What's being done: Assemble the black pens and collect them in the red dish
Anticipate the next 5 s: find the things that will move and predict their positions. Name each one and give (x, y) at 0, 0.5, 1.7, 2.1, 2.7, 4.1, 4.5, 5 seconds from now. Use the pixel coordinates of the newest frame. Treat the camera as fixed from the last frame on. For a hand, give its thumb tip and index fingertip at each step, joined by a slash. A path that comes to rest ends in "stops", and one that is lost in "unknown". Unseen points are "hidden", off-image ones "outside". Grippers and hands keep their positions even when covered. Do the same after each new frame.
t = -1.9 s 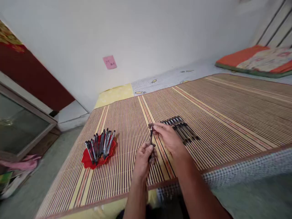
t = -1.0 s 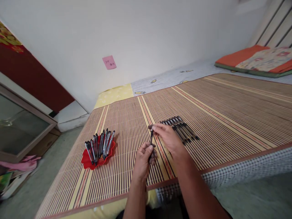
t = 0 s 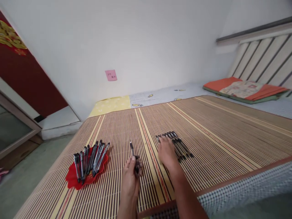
black pen: (134, 158) (135, 157) (147, 157) (147, 158) (147, 160) hidden (86, 161) (87, 160)
clear and black pen cap: (157, 138) (157, 139) (156, 136) (150, 142) (148, 147) hidden hidden hidden
left hand: (136, 156)/(136, 157) (138, 156)/(136, 157) (149, 159)/(151, 161) (149, 160)/(152, 161) (147, 162)/(151, 165) unknown
right hand: (160, 142)/(158, 137) (157, 147)/(155, 142) (156, 135)/(158, 133) (150, 142)/(150, 138) (147, 147)/(145, 144) (152, 141)/(151, 140) stops

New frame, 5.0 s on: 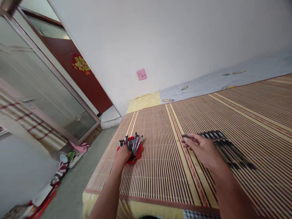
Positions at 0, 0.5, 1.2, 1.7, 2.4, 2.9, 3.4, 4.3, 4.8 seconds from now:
black pen barrel: hidden hidden (207, 155) (207, 155) (200, 152) (192, 155) (187, 155) (166, 153) (163, 151)
pen refill with black tip: hidden hidden hidden hidden hidden hidden hidden (202, 149) (180, 146)
left hand: (129, 153)/(129, 151) (129, 153)/(127, 152) (159, 146)/(160, 148) (158, 148)/(159, 149) (155, 148)/(156, 149) (155, 148)/(156, 148) unknown
right hand: (184, 138)/(182, 137) (184, 138)/(183, 136) (226, 130)/(222, 130) (213, 145)/(209, 145) (205, 151)/(201, 153) (201, 155)/(202, 157) (191, 158)/(194, 160) (205, 152)/(205, 154) (179, 147)/(180, 147)

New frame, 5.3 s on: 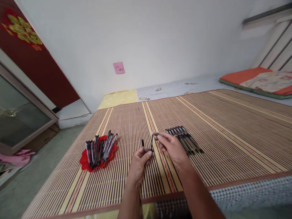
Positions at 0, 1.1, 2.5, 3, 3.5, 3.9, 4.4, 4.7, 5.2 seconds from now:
black pen barrel: (143, 150) (153, 155) (154, 156) (153, 155) (155, 156) stops
pen refill with black tip: (152, 143) (170, 133) (170, 136) (168, 137) (159, 143) stops
left hand: (152, 151)/(150, 151) (155, 149)/(161, 153) (158, 153)/(163, 154) (158, 153)/(161, 152) (156, 152)/(160, 151) stops
right hand: (156, 137)/(154, 135) (181, 125)/(179, 126) (180, 125)/(177, 124) (176, 127)/(172, 126) (161, 138)/(157, 137) (163, 136)/(157, 134) (161, 139)/(155, 138) (160, 140)/(155, 137) (160, 137)/(156, 138)

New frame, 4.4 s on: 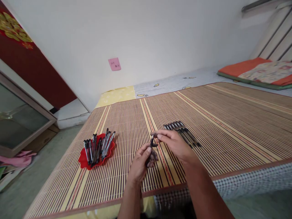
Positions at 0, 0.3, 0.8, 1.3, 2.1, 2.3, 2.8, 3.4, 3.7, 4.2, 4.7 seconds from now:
black pen barrel: (150, 153) (150, 153) (151, 153) (151, 154) (151, 153) (151, 153) (151, 153) (152, 153) (151, 154) (148, 150) (139, 149)
left hand: (152, 147)/(155, 147) (152, 147)/(155, 147) (153, 148)/(157, 147) (154, 148)/(156, 147) (153, 148)/(156, 147) (154, 148)/(157, 147) (153, 147)/(156, 146) (154, 148)/(157, 147) (154, 148)/(157, 148) (148, 145)/(150, 146) (136, 144)/(137, 142)
right hand: (157, 135)/(152, 134) (156, 135)/(152, 133) (157, 133)/(153, 134) (157, 132)/(154, 134) (155, 136)/(152, 135) (155, 133)/(154, 135) (156, 132)/(156, 136) (154, 135)/(154, 137) (154, 137)/(153, 138) (154, 135)/(152, 133) (145, 147)/(136, 137)

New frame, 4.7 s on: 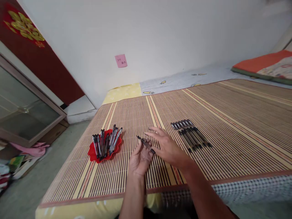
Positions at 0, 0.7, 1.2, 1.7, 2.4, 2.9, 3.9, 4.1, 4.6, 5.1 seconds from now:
black pen barrel: (146, 145) (157, 136) (144, 149) (142, 151) stops
left hand: (143, 140)/(145, 138) (127, 139)/(141, 134) (123, 138)/(141, 132) (124, 139)/(143, 133) stops
right hand: (153, 144)/(144, 134) (151, 138)/(147, 139) (138, 152)/(131, 150) (136, 155)/(128, 151) (137, 155)/(128, 154) (137, 156)/(129, 154) (137, 156)/(130, 155) (138, 157)/(130, 156) (140, 155)/(131, 153) (140, 156)/(130, 157)

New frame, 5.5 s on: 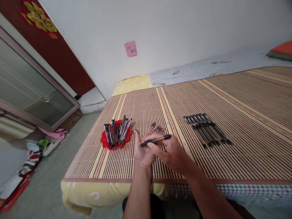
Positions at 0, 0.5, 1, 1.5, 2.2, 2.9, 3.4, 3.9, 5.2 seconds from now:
black pen barrel: (156, 141) (154, 143) (169, 131) (148, 133) (151, 136) (157, 137) (165, 140) stops
clear and black pen cap: (186, 120) (186, 120) (186, 120) (186, 120) (182, 119) (174, 125) (182, 115) (175, 121) (169, 128)
left hand: (136, 129)/(154, 123) (136, 128)/(155, 123) (141, 128)/(154, 127) (147, 132)/(149, 125) (150, 129)/(151, 127) (159, 132)/(157, 129) (168, 136)/(168, 133) (171, 138)/(169, 134) (169, 137)/(166, 135)
right hand: (150, 144)/(142, 142) (149, 147)/(141, 146) (159, 133)/(153, 129) (154, 137)/(147, 127) (178, 126)/(180, 124) (172, 127)/(169, 122) (183, 116)/(182, 112) (175, 122)/(172, 116) (171, 127)/(166, 121)

